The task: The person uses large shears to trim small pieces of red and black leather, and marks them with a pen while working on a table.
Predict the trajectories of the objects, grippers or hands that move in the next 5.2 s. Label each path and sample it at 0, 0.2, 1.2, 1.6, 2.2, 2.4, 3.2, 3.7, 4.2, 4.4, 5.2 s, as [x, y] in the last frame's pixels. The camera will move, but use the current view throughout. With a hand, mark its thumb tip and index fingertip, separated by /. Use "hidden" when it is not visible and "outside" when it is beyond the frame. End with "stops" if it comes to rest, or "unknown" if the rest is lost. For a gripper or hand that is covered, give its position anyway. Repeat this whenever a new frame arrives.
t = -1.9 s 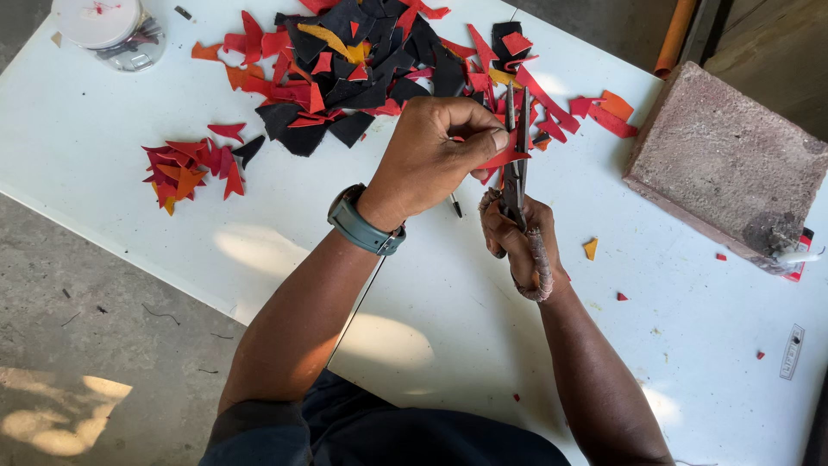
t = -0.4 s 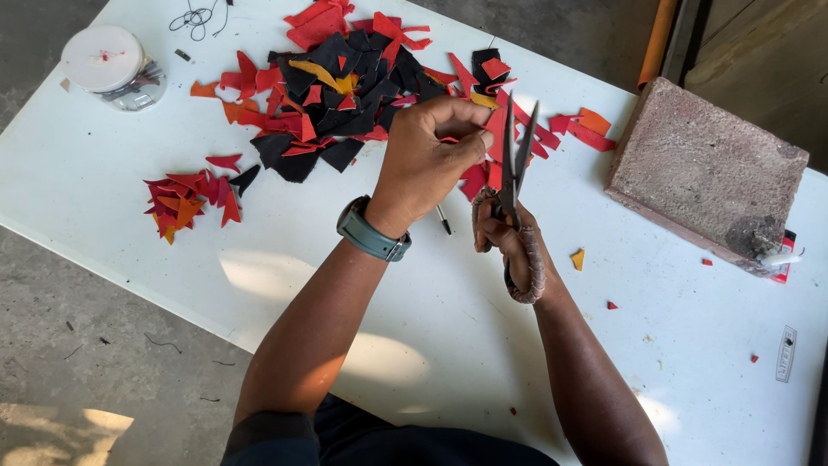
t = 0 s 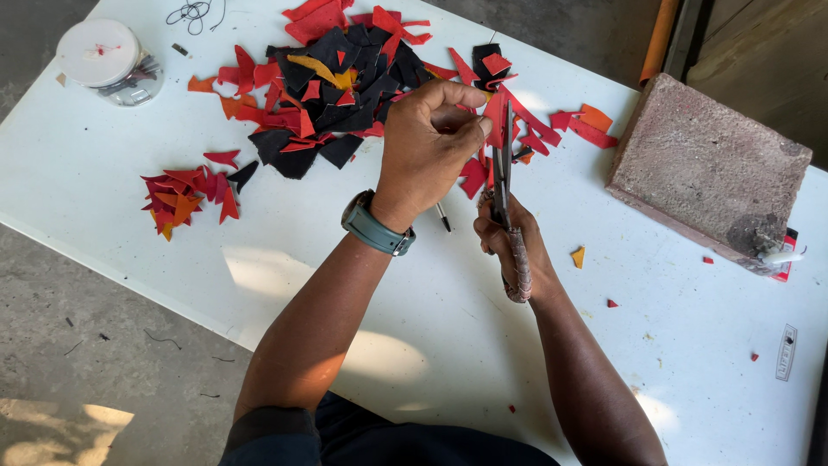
large shears with wrapped handles: [503, 197] [504, 197] [508, 193] [514, 192] [530, 190] [533, 186] [500, 172] [519, 173] [532, 171] [550, 163] [543, 163]
small red leather piece: [494, 119] [495, 119] [502, 144] [510, 155] [521, 156] [517, 152] hidden hidden hidden hidden hidden
left hand: [485, 120]/[482, 101] [488, 119]/[483, 99] [500, 136]/[498, 142] [507, 146]/[506, 150] [517, 153]/[511, 149] [515, 158]/[512, 141] [227, 171]/[221, 160] [389, 197]/[369, 164] [454, 191]/[429, 141] [445, 191]/[438, 148] [414, 203]/[405, 179]
right hand: [481, 228]/[484, 219] [482, 227]/[485, 219] [486, 220]/[487, 220] [491, 217]/[493, 220] [503, 212]/[498, 226] [506, 198]/[502, 216] [479, 186]/[478, 200] [495, 189]/[495, 205] [505, 188]/[516, 200] [521, 193]/[540, 191] [543, 195]/[556, 178]

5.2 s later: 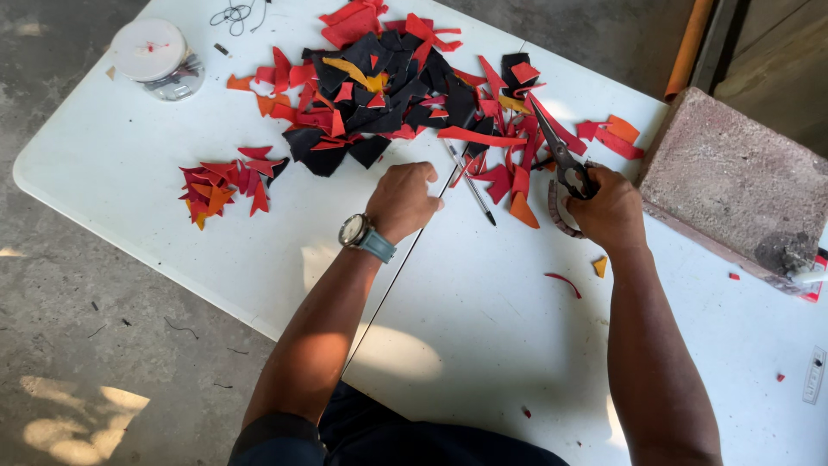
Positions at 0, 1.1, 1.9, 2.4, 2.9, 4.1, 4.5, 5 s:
clear pen: [471, 185] [485, 182] [498, 144] [462, 133] [493, 115] [507, 119] stops
small tan template: hidden [452, 183] [453, 174] [464, 177] [477, 168] stops
left hand: [438, 203]/[429, 180] [450, 180]/[445, 171] [447, 169]/[446, 162] [463, 177]/[459, 170] [416, 147]/[401, 116] [424, 126]/[400, 89] [413, 118]/[416, 112] [386, 85]/[381, 79]
right hand: [567, 200]/[581, 184] [492, 198]/[494, 182] [532, 181]/[533, 152] [469, 181]/[471, 169] [482, 174]/[487, 163] stops

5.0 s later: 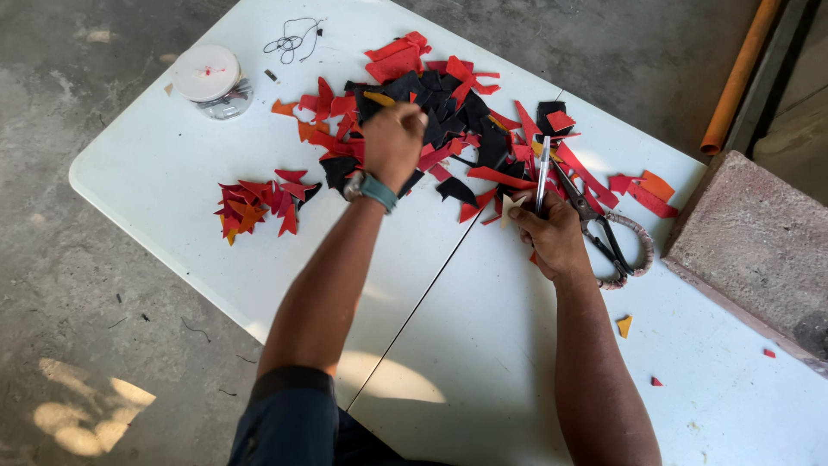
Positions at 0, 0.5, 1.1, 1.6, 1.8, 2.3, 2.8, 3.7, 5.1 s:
clear pen: [542, 176] [541, 173] [528, 172] [454, 182] [483, 162] [531, 164] [487, 196] [476, 193] [519, 163]
small tan template: [511, 206] [508, 206] [501, 206] [459, 226] [480, 204] [515, 205] [486, 234] [492, 232] [507, 207]
long wide red leather strip: [396, 57] [398, 53] [407, 54] [417, 36] [446, 94] [459, 181] [453, 187] [424, 206] hidden
left hand: [422, 115]/[418, 108] [393, 70]/[366, 50] [402, 73]/[384, 60] [407, 49]/[395, 36] [427, 107]/[419, 88] [443, 200]/[427, 167] [436, 202]/[428, 193] [420, 226]/[422, 177] [439, 172]/[438, 164]
right hand: [512, 212]/[517, 203] [510, 210]/[514, 202] [503, 212]/[504, 200] [461, 224]/[455, 201] [483, 204]/[477, 161] [522, 203]/[504, 182] [491, 230]/[471, 222] [491, 227]/[486, 231] [517, 199]/[502, 188]

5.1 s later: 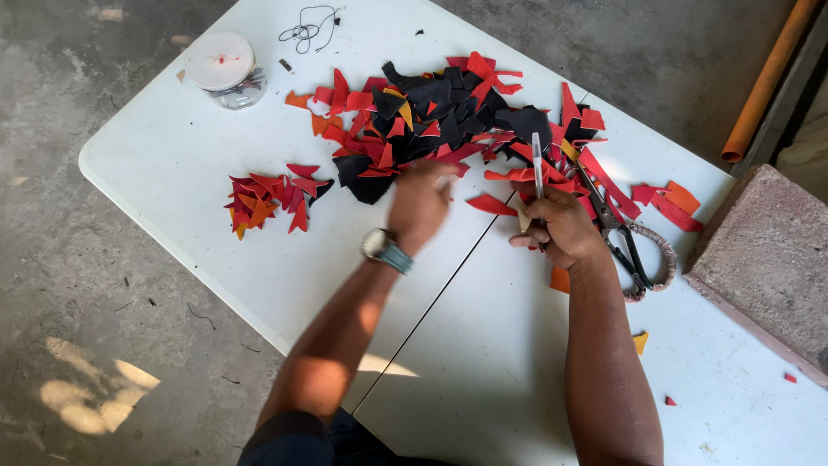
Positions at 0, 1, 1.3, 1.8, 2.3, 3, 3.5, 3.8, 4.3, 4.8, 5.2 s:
clear pen: [537, 172] [547, 171] [548, 172] [549, 172] [547, 170] [554, 166] [569, 162] [566, 164] [522, 173] [535, 169] [540, 164]
small tan template: [523, 217] [525, 217] [526, 216] [525, 215] [523, 213] [528, 209] [538, 201] [531, 198] [496, 207] [503, 212] [507, 193]
triangular black leather piece: hidden hidden hidden hidden hidden [444, 136] [474, 261] [463, 215] [449, 233] [462, 244] [447, 224]
pinkish-red four-sided leather scrap: hidden [413, 99] [417, 77] [402, 78] [353, 86] [362, 93] stops
left hand: [453, 179]/[453, 170] [405, 117]/[397, 106] [404, 104]/[395, 88] [387, 95]/[386, 89] [423, 110]/[415, 97] [427, 145]/[424, 139] [448, 237]/[452, 239] [444, 197]/[442, 194] [438, 204]/[439, 202] [449, 255]/[423, 248] [442, 224]/[429, 216]
right hand: [533, 211]/[518, 197] [531, 207]/[521, 194] [530, 209]/[521, 192] [531, 206]/[524, 193] [530, 206]/[523, 191] [535, 204]/[527, 193] [547, 198]/[534, 182] [533, 198]/[531, 183] [507, 207]/[505, 202] [513, 207]/[511, 202] [515, 191]/[515, 191]

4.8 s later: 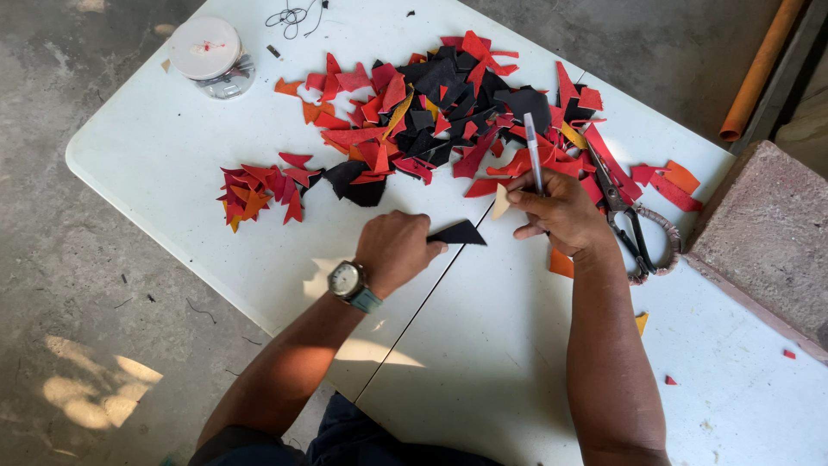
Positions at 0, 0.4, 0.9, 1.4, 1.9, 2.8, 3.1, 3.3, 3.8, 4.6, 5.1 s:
clear pen: [533, 155] [538, 150] [472, 161] [517, 149] [541, 175] [537, 177] [538, 177] [538, 176] [529, 150] [449, 185] [437, 183]
small tan template: [501, 201] [504, 182] [446, 211] [449, 211] [447, 210] [448, 208] [447, 210] [451, 206] [453, 204] hidden hidden
triangular black leather piece: [459, 234] [444, 214] [442, 224] [450, 218] [449, 217] [448, 217] [448, 219] [450, 220] [453, 200] [448, 213] [441, 216]
left hand: [446, 246]/[420, 240] [439, 215]/[425, 207] [448, 235]/[432, 195] [443, 224]/[439, 199] [450, 231]/[438, 201] [452, 228]/[440, 195] [455, 226]/[446, 213] [450, 215]/[441, 223] [476, 245]/[480, 247] [469, 229]/[466, 215] [471, 231]/[470, 220]
right hand: [511, 195]/[509, 190] [513, 179]/[513, 179] [452, 202]/[464, 197] [495, 175]/[479, 175] [513, 159]/[489, 163] [512, 161]/[487, 160] [511, 161]/[487, 159] [512, 162]/[487, 161] [486, 163]/[486, 157] [442, 214]/[449, 208] [433, 207]/[447, 205]

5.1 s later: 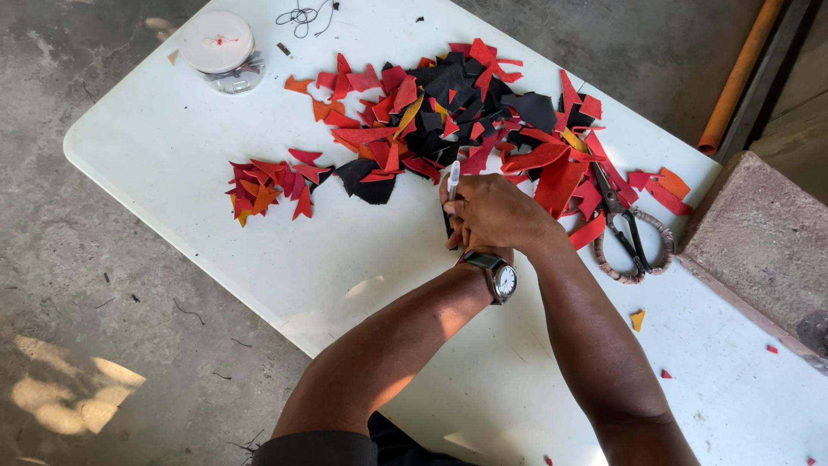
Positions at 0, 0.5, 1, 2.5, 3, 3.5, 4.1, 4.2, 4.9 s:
clear pen: [453, 185] [461, 179] [462, 174] [476, 165] [476, 164] [511, 174] [495, 171] stops
left hand: [477, 236]/[476, 225] [477, 233]/[476, 224] [478, 231]/[476, 224] [475, 229]/[472, 229] [479, 229]/[475, 231] [447, 222]/[446, 223] [453, 216]/[446, 224] stops
right hand: [449, 208]/[461, 208] [454, 203]/[454, 196] [450, 194]/[449, 193] [466, 183]/[478, 187] [467, 182]/[476, 186] [484, 177]/[483, 182] [475, 184]/[481, 190] stops

